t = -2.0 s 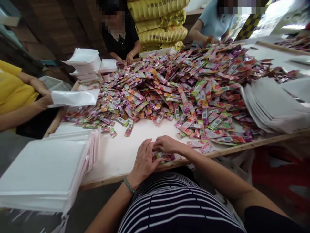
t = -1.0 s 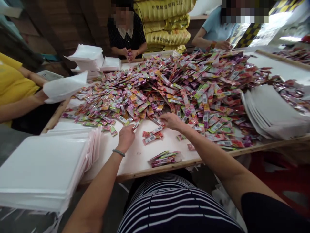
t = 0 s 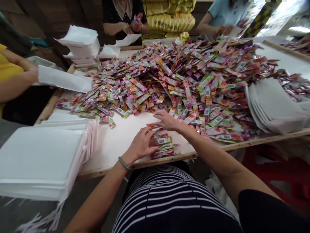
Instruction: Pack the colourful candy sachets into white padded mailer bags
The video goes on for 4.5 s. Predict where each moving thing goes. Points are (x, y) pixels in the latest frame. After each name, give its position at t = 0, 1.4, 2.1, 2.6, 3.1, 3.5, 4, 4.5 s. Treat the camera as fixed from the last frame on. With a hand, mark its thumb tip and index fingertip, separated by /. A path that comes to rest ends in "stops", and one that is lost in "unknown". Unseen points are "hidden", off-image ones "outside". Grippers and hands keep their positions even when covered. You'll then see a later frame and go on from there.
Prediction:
white padded mailer bag: (40, 155) (77, 130) (129, 125) (133, 127) (148, 123) (141, 123) (128, 166) (143, 159)
bunch of colourful candy sachets: (163, 148) (157, 134) (155, 135) (153, 131) (150, 124) (145, 115) hidden hidden
left hand: (159, 148)/(157, 134) (91, 148)/(94, 140) (144, 134)/(146, 135) (152, 141)/(154, 143) (139, 113)/(135, 114) (127, 110)/(124, 112) (154, 160)/(152, 165) (133, 122)/(131, 120)
right hand: (154, 125)/(152, 122) (160, 140)/(154, 130) (161, 140)/(152, 133) unknown

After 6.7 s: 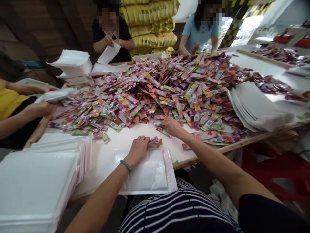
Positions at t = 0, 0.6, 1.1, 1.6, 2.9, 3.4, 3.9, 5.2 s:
white padded mailer bag: (143, 172) (143, 172) (143, 172) (143, 172) (143, 172) (143, 172) (137, 170) (125, 155)
bunch of colourful candy sachets: (154, 143) (158, 146) (157, 144) (158, 144) (158, 138) (162, 140) (153, 139) (157, 155)
left hand: (147, 145)/(149, 142) (150, 149)/(155, 147) (151, 149)/(156, 147) (152, 149)/(156, 148) (159, 150)/(157, 129) (164, 147)/(161, 130) (160, 172)/(163, 167) (146, 170)/(147, 147)
right hand: (161, 126)/(160, 127) (169, 119)/(170, 117) (162, 130)/(158, 128) (170, 126)/(168, 126) (165, 124)/(158, 119) (159, 129)/(158, 119) (156, 146)/(151, 133) (162, 157)/(152, 153)

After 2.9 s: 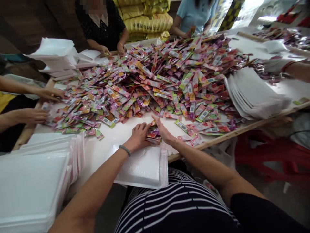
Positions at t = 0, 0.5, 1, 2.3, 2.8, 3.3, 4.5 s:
white padded mailer bag: (138, 166) (138, 166) (132, 167) (119, 152) (118, 157) (127, 116) (151, 126)
bunch of colourful candy sachets: (153, 134) (157, 135) (148, 135) (151, 151) (146, 151) (118, 116) (152, 132)
left hand: (155, 145)/(152, 124) (159, 142)/(156, 125) (154, 168)/(158, 163) (140, 167)/(142, 144) (146, 166)/(143, 141) (135, 142)/(117, 113) (148, 150)/(139, 126)
right hand: (159, 119)/(152, 114) (153, 125)/(152, 114) (151, 142)/(145, 129) (157, 153)/(146, 149) (147, 157)/(143, 156) unknown

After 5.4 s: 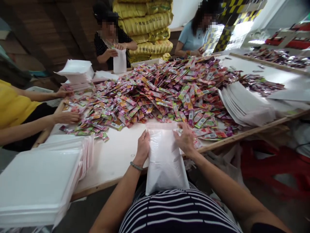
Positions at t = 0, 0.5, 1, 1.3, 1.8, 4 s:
left hand: (151, 131)/(153, 130) (151, 130)/(153, 127) (160, 137)/(156, 131) (154, 140)/(152, 138) (149, 146)/(155, 143) (146, 146)/(143, 146)
right hand: (173, 128)/(174, 126) (189, 110)/(186, 111) (174, 138)/(171, 134) (168, 139)/(169, 138) (179, 143)/(175, 145) (204, 90)/(202, 94)

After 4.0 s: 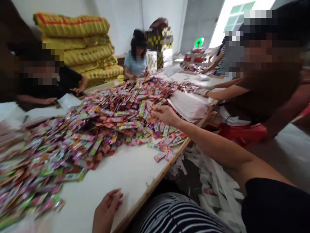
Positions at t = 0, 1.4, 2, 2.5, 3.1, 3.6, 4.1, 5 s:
bunch of colourful candy sachets: hidden (127, 185) (129, 180) (135, 180) (138, 196) (131, 204) (128, 204) (128, 204)
left hand: (119, 192)/(118, 192) (126, 195)/(132, 181) (131, 185)/(129, 174) (136, 184)/(126, 173) (128, 208)/(132, 199) (127, 194)/(124, 179) (124, 161)/(127, 159) (116, 176)/(119, 175)
right hand: (154, 112)/(155, 114) (179, 150)/(182, 152) (171, 156)/(171, 156) (160, 160)/(150, 155) (137, 172)/(134, 169) (140, 145)/(131, 144) (140, 143)/(137, 145) (143, 149)/(141, 148)

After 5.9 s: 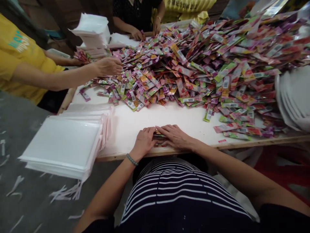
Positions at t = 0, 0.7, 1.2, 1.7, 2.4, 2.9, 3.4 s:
white padded mailer bag: (62, 144) (61, 149) (126, 119) (129, 119) (122, 112) (130, 112) (130, 112)
bunch of colourful candy sachets: (159, 137) (157, 141) (160, 131) (172, 118) (156, 129) (167, 126) (154, 123)
left hand: (157, 141)/(156, 131) (82, 156)/(82, 147) (140, 133)/(143, 125) (148, 133)/(148, 133) (139, 135)/(143, 125) (143, 129)/(145, 125) (144, 127)/(146, 113)
right hand: (162, 146)/(155, 128) (165, 143)/(153, 135) (169, 135)/(160, 125) (172, 123)/(171, 112) (163, 130)/(153, 125) (173, 131)/(166, 121) (161, 124)/(153, 117)

